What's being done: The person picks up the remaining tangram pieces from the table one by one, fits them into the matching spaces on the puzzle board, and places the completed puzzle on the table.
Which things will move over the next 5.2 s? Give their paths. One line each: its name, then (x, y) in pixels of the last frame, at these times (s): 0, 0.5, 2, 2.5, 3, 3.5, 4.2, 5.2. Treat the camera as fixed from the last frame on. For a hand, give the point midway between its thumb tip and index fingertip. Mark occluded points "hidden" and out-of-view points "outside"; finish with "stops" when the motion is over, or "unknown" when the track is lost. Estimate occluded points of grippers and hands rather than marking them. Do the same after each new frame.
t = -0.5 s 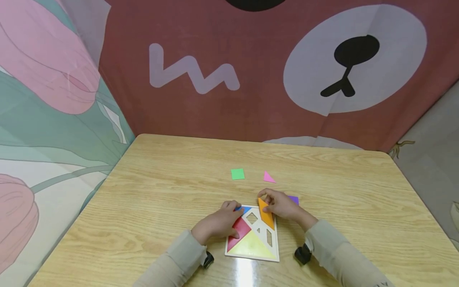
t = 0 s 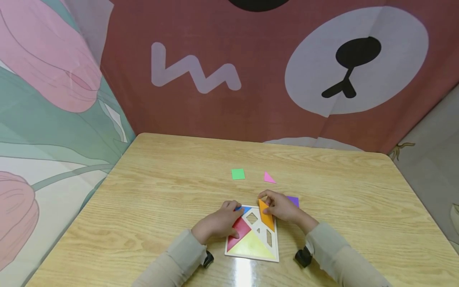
orange parallelogram tangram piece: (267, 215) (268, 218) (268, 225) (268, 226) (268, 229) (268, 232) (268, 236) (269, 237)
right hand: (262, 206) (263, 208) (263, 215) (263, 217) (264, 220) (263, 222) (264, 225) (265, 227)

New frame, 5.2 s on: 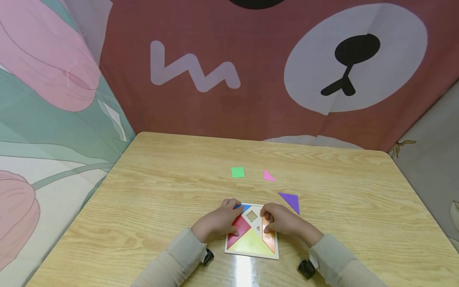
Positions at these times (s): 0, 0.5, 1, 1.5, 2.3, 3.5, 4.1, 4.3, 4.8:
right hand: (265, 225) (265, 226) (265, 226) (262, 222) (260, 208) (256, 197) (250, 191) (251, 189) (250, 185)

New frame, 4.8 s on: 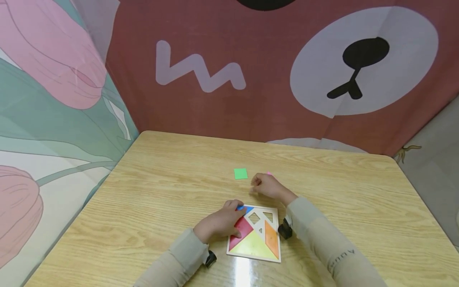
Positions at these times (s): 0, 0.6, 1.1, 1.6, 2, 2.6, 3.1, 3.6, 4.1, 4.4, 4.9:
right hand: (253, 187) (248, 183) (246, 178) (244, 176) (241, 174) (238, 173) (239, 173) stops

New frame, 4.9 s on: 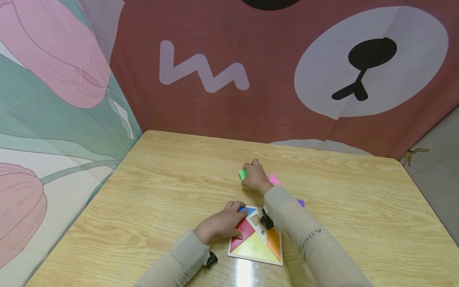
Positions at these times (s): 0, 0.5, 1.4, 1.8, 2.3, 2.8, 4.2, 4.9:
green square tangram piece: (244, 175) (245, 176) (243, 181) (244, 183) (243, 186) (246, 188) (252, 195) (257, 201)
right hand: (244, 176) (244, 176) (243, 183) (244, 186) (243, 189) (246, 191) (252, 200) (257, 205)

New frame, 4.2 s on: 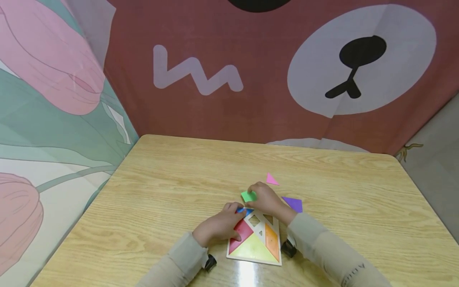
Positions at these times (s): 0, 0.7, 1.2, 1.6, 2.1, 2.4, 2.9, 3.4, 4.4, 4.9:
green square tangram piece: (249, 196) (254, 201) (256, 206) (257, 210) (257, 213) (257, 216) (256, 219) stops
right hand: (249, 200) (254, 205) (255, 211) (257, 214) (257, 217) (257, 219) (255, 222) (253, 224) stops

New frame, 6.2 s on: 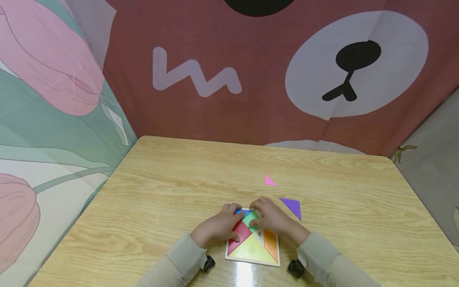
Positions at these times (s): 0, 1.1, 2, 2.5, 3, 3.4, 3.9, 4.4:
right hand: (251, 217) (259, 203) (264, 198) (265, 196) (267, 191) (268, 189) (268, 185) (270, 184)

